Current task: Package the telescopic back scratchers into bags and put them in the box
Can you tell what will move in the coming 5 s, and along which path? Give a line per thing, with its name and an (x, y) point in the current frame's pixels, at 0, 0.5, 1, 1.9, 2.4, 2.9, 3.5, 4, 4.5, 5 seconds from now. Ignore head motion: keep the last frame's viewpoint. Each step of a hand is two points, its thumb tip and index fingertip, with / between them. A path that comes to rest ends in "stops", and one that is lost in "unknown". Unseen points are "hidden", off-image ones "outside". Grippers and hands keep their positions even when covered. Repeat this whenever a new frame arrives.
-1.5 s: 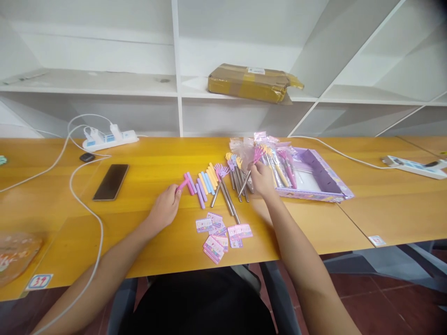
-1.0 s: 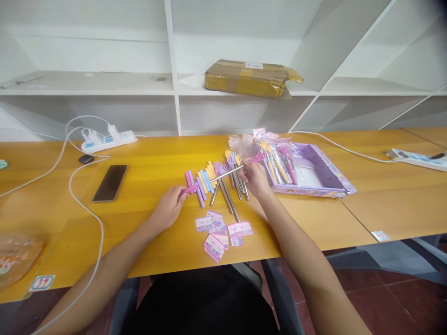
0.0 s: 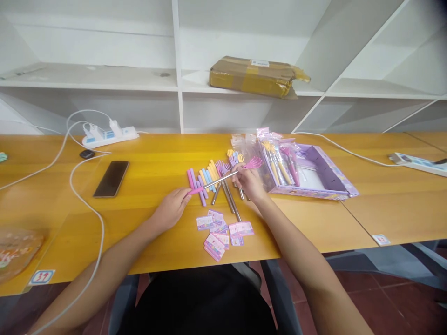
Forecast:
pink handle sleeve: (196, 191) (194, 190) (194, 191) (193, 191) (186, 186) (188, 189) (187, 192) (186, 192) (187, 197) (187, 198)
metal scratcher rod with pink claw: (234, 173) (234, 173) (234, 174) (232, 176) (225, 170) (228, 178) (226, 181) (223, 183) (218, 187) (215, 190)
left hand: (191, 195)/(194, 194) (188, 194)/(195, 190) (188, 195)/(195, 189) (188, 196)/(196, 190) (184, 189)/(189, 184) (186, 193)/(192, 187) (187, 194)/(189, 189) (186, 194)/(188, 189) (190, 198)/(192, 193) (191, 199)/(192, 193)
right hand: (237, 167)/(235, 172) (237, 169)/(232, 174) (238, 169)/(231, 177) (236, 171)/(227, 179) (240, 165)/(231, 166) (240, 165)/(237, 172) (233, 171)/(233, 177) (229, 173)/(229, 180) (223, 177)/(223, 185) (220, 180)/(219, 188)

